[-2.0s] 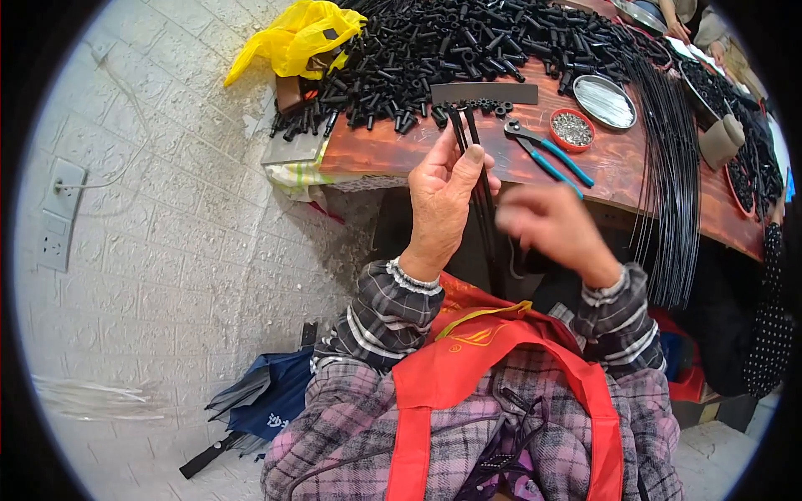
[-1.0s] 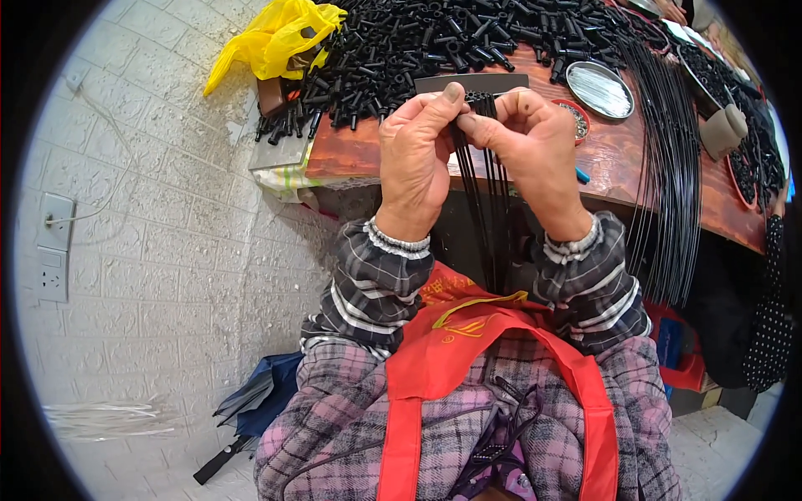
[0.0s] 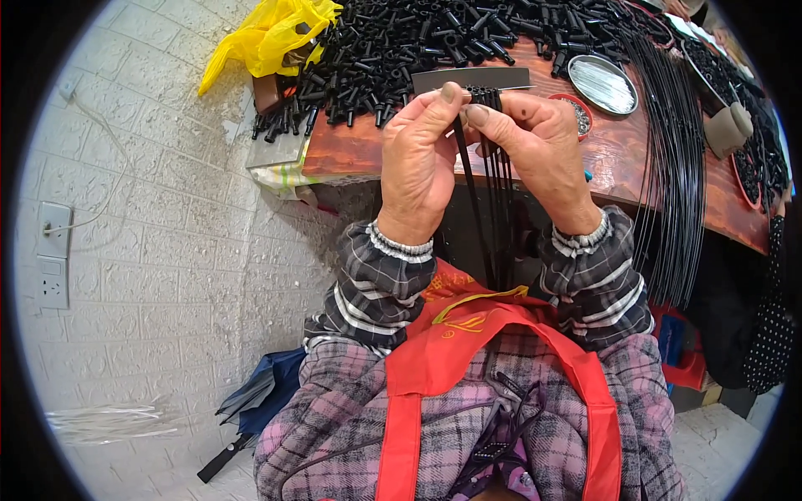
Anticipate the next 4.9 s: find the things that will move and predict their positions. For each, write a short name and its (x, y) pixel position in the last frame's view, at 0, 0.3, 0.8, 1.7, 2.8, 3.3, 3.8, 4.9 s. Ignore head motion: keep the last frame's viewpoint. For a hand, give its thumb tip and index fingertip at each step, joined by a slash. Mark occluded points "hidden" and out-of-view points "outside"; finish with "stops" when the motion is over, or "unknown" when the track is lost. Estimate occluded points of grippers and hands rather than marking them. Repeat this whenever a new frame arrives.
bundle of black umbrella ribs: (489, 188) (501, 189) (534, 179) (497, 189) (495, 183) (491, 185) (492, 185) (492, 193)
black notched plastic cap: hidden hidden hidden (456, 58) (472, 67) (470, 74) (468, 78) (470, 96)
left hand: (456, 97)/(469, 98) (484, 114)/(491, 103) (451, 119)/(449, 109) (446, 68)/(462, 58) (467, 66)/(477, 66) (469, 72)/(475, 68) (475, 96)/(482, 75) (460, 106)/(494, 90)
right hand: (482, 121)/(488, 145) (507, 120)/(491, 112) (557, 105)/(541, 101) (501, 131)/(486, 126) (488, 120)/(483, 113) (485, 117)/(497, 124) (485, 125)/(486, 126) (485, 131)/(498, 146)

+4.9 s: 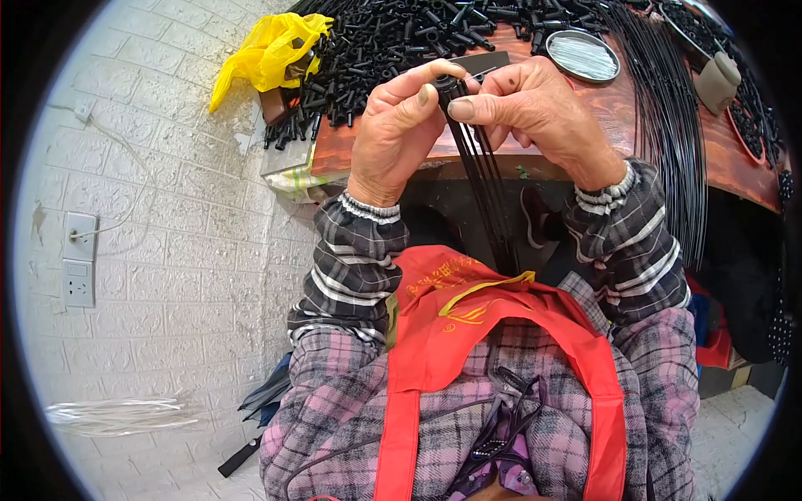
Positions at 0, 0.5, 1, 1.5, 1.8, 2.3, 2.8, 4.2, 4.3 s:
bundle of black umbrella ribs: (481, 173) (472, 189) (463, 190) (491, 167) (502, 165) (510, 169) (505, 163) (466, 179) (466, 180)
black notched plastic cap: (447, 85) (433, 109) (428, 110) (467, 67) (487, 62) (503, 68) (487, 64) (469, 147) (469, 149)
left hand: (438, 95)/(470, 77) (421, 131)/(466, 98) (419, 130)/(465, 99) (452, 99)/(450, 71) (477, 90)/(482, 80) (499, 92)/(499, 82) (499, 86)/(515, 65) (459, 150)/(489, 179) (459, 150)/(488, 179)
right hand: (466, 115)/(483, 129) (458, 147)/(453, 138) (453, 139)/(458, 143) (484, 105)/(494, 111) (503, 94)/(502, 100) (525, 100)/(514, 114) (514, 116)/(502, 144) (498, 157)/(496, 174) (498, 155)/(496, 168)

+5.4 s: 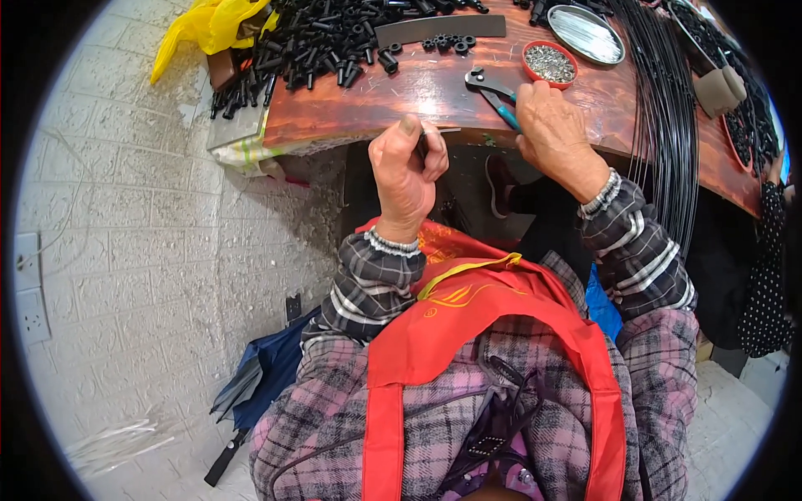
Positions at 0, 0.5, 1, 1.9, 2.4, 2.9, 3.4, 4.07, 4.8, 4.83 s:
bundle of black umbrella ribs: (422, 155) (424, 155) (432, 163) (465, 201) (476, 201) (485, 201) (413, 159) (436, 165) stops
black notched plastic cap: (420, 133) (422, 122) (434, 132) (466, 189) (477, 188) (487, 188) (402, 144) (430, 138) stops
teal-handled cutting pliers: (504, 104) (484, 149) (491, 142) (534, 190) (550, 191) (563, 188) (540, 207) (501, 145) stops
left hand: (411, 126)/(442, 154) (407, 120)/(455, 109) (421, 133)/(464, 118) (509, 230)/(508, 162) (519, 233)/(524, 184) (525, 230)/(530, 173) (466, 165)/(482, 135) (385, 114)/(483, 122) (397, 117)/(483, 128) (398, 117)/(483, 128)
right hand: (527, 138)/(538, 111) (521, 181)/(502, 140) (527, 158)/(517, 125) (564, 215)/(557, 187) (588, 224)/(570, 186) (593, 213)/(586, 183) (558, 239)/(563, 228) (544, 163)/(533, 107) (538, 150)/(548, 133) (538, 150)/(550, 134)

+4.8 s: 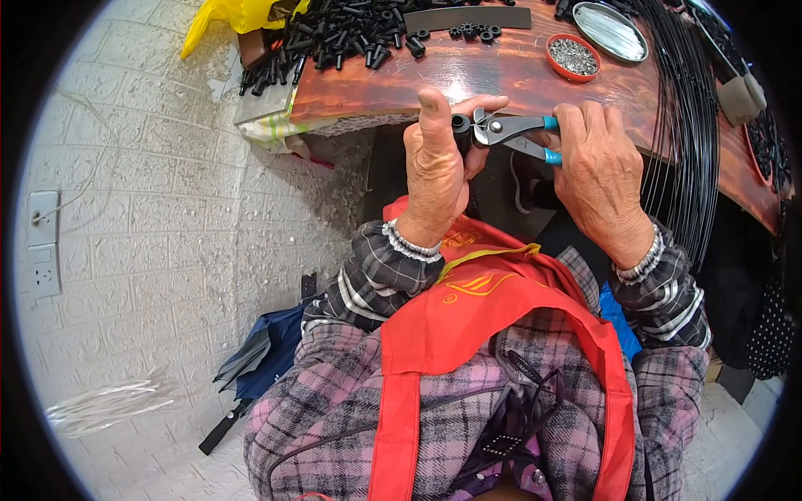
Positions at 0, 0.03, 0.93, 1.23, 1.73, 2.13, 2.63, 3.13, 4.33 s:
bundle of black umbrella ribs: (464, 147) (464, 147) (484, 162) (465, 154) (476, 164) (460, 144) (460, 144) (456, 144) (438, 137)
black notched plastic cap: (460, 124) (460, 124) (487, 144) (463, 127) (460, 103) (453, 92) (455, 95) (450, 95) (428, 93)
teal-handled cutting pliers: (524, 133) (524, 133) (543, 171) (571, 135) (571, 127) (520, 110) (523, 109) (515, 111) (512, 118)
left hand: (426, 100)/(510, 118) (426, 100)/(509, 118) (477, 122)/(524, 138) (436, 106)/(506, 124) (427, 97)/(500, 92) (425, 91)/(491, 82) (427, 91)/(494, 83) (426, 93)/(488, 87) (399, 95)/(465, 83)
right hand: (563, 145)/(574, 128) (563, 144)/(575, 129) (548, 202)/(579, 201) (554, 183)/(581, 196) (593, 157)/(609, 156) (579, 135)/(561, 88) (585, 124)/(572, 73) (559, 124)/(569, 106) (543, 153)/(552, 127)

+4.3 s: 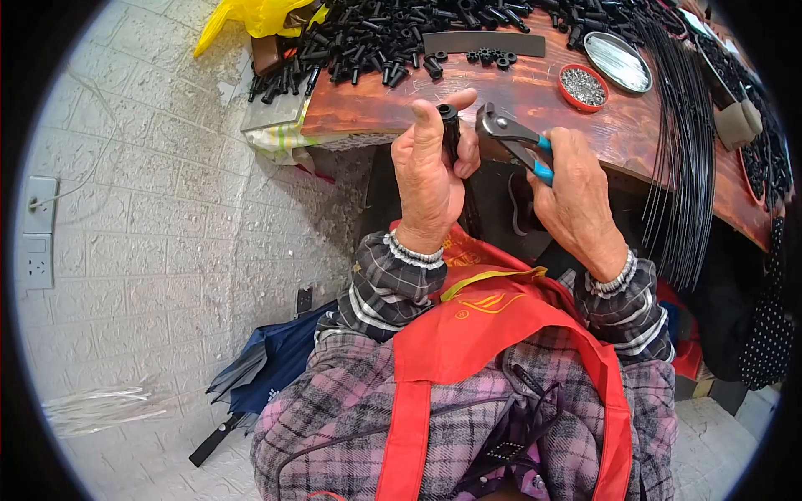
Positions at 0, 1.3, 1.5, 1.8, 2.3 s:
bundle of black umbrella ribs: (454, 157) (461, 160) (461, 161) (448, 148) (480, 168)
black notched plastic cap: (446, 113) (457, 114) (457, 116) (441, 115) (477, 116)
teal-handled cutting pliers: (521, 142) (516, 133) (518, 138) (537, 130) (631, 92)
left hand: (420, 113)/(480, 105) (433, 114)/(489, 108) (437, 115)/(490, 109) (412, 120)/(457, 95) (455, 122)/(496, 146)
right hand: (548, 176)/(559, 151) (565, 151)/(565, 121) (561, 153)/(566, 140) (557, 164)/(570, 166) (634, 144)/(643, 140)

